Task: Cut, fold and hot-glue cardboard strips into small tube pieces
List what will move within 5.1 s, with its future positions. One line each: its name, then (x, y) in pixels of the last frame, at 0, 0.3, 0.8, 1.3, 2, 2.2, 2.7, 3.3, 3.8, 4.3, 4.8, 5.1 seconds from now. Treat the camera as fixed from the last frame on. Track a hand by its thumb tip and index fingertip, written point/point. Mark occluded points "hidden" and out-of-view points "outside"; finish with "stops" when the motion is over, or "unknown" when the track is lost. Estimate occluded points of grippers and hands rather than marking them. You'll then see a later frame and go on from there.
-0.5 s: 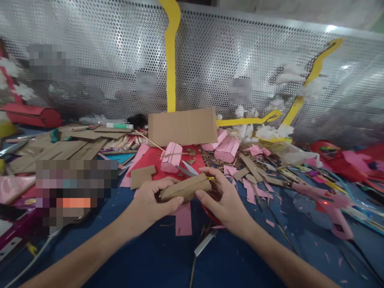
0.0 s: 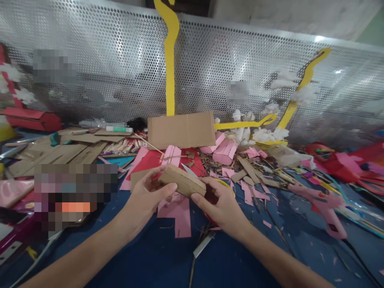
brown cardboard tube: (184, 182) (182, 182) (182, 188) (186, 194) (189, 195) (190, 195) (188, 195) (185, 190) (185, 190) (179, 182) (174, 180) (174, 181)
pink hot glue gun: (321, 201) (321, 201) (321, 201) (321, 201) (321, 201) (321, 201) (321, 201) (321, 201) (321, 199) (278, 178) (226, 200) (217, 209)
left hand: (178, 184)/(170, 168) (179, 184)/(179, 177) (182, 190)/(179, 177) (187, 200)/(184, 181) (187, 198)/(182, 178) (187, 197)/(183, 179) (186, 194)/(183, 179) (183, 189)/(178, 177) (183, 189)/(177, 178) (179, 184)/(173, 175) (175, 180)/(169, 176) (177, 184)/(168, 179)
right hand: (193, 194)/(195, 184) (189, 198)/(192, 186) (190, 200)/(192, 194) (191, 202)/(196, 202) (192, 200)/(195, 202) (192, 201)/(193, 203) (195, 196)/(193, 199) (277, 218)/(273, 218) (319, 205)/(331, 216) (268, 186)/(278, 213) (217, 212)/(211, 210) (210, 214)/(209, 205)

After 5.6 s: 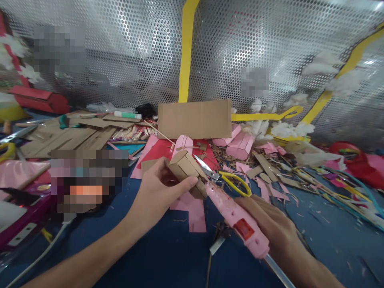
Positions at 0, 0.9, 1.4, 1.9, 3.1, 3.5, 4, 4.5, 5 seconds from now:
brown cardboard tube: (188, 173) (188, 174) (187, 173) (187, 172) (191, 174) (192, 174) (193, 174) (195, 176) (195, 182)
pink hot glue gun: (236, 218) (234, 217) (235, 217) (234, 217) (243, 216) (245, 216) (245, 214) (245, 214) (246, 209)
left hand: (195, 179)/(183, 169) (196, 178)/(183, 167) (194, 176)/(182, 166) (193, 175)/(182, 165) (194, 176)/(187, 166) (193, 175)/(190, 166) (193, 175)/(188, 168) (195, 177)/(191, 169) (193, 174)/(194, 168)
right hand: (237, 218)/(229, 213) (237, 219)/(236, 223) (237, 218)/(235, 220) (237, 218)/(236, 223) (233, 216)/(235, 216) (233, 217)/(237, 222) (234, 216)/(240, 220) (232, 215)/(238, 220) (233, 215)/(225, 206)

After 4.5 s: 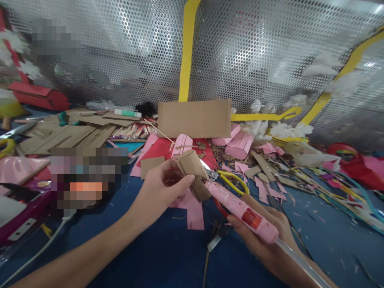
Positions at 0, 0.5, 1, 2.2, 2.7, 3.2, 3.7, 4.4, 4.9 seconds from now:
brown cardboard tube: (194, 174) (194, 180) (189, 187) (189, 188) (188, 189) (187, 187) stops
pink hot glue gun: (242, 211) (243, 206) (247, 200) (245, 202) (243, 201) (243, 203) (245, 199) (238, 211) (238, 214)
right hand: (230, 213)/(235, 218) (231, 213)/(223, 204) (233, 207)/(220, 197) (236, 213)/(220, 194) (234, 212)/(218, 198) (233, 213)/(216, 199) (234, 211)/(218, 200) (232, 223)/(214, 203) (232, 228)/(214, 207)

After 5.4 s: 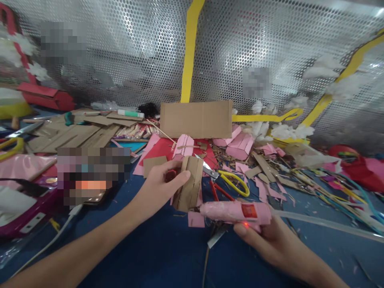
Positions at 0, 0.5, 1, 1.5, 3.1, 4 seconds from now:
brown cardboard tube: (188, 184) (189, 185) (189, 186) (190, 187) (193, 192) (192, 193)
pink hot glue gun: (237, 212) (239, 209) (240, 204) (241, 203) (253, 192) (252, 193)
left hand: (191, 171)/(194, 166) (192, 172)/(195, 167) (194, 174)/(196, 169) (194, 174)/(197, 169) (196, 179)/(198, 175) (196, 180)/(197, 174)
right hand: (231, 229)/(212, 206) (231, 224)/(214, 200) (232, 218)/(216, 197) (234, 217)/(219, 195) (242, 203)/(250, 224) (241, 204)/(250, 223)

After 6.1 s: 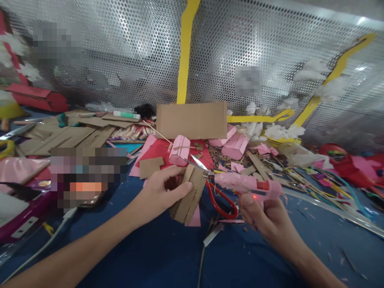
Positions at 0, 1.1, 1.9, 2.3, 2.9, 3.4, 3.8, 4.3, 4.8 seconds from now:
brown cardboard tube: (188, 194) (189, 195) (188, 194) (188, 194) (188, 192) (187, 188) (187, 191) (188, 190) (185, 186)
pink hot glue gun: hidden (250, 185) (246, 189) (247, 185) (241, 191) (238, 193) (240, 191) (243, 191) (235, 199)
left hand: (192, 183)/(194, 177) (192, 183)/(192, 181) (191, 182)/(193, 176) (192, 182)/(194, 176) (191, 179)/(193, 173) (190, 176)/(193, 170) (191, 178)/(193, 172) (190, 177)/(192, 171) (189, 173)/(193, 169)

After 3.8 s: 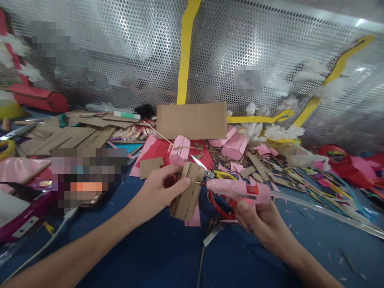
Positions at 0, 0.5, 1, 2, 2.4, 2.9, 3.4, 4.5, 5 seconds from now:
brown cardboard tube: (187, 191) (188, 190) (185, 186) (186, 187) (187, 187) (190, 190) (191, 195) (190, 198) (190, 199)
pink hot glue gun: (240, 191) (242, 191) (235, 199) (238, 195) (240, 197) (242, 193) (251, 188) stops
right hand: (237, 200)/(248, 226) (236, 201)/(241, 221) (232, 210)/(222, 213) (232, 206)/(240, 226) (235, 207)/(236, 220) (236, 203)/(239, 221) (246, 196)/(241, 215) (243, 197)/(249, 224) (244, 194)/(250, 226)

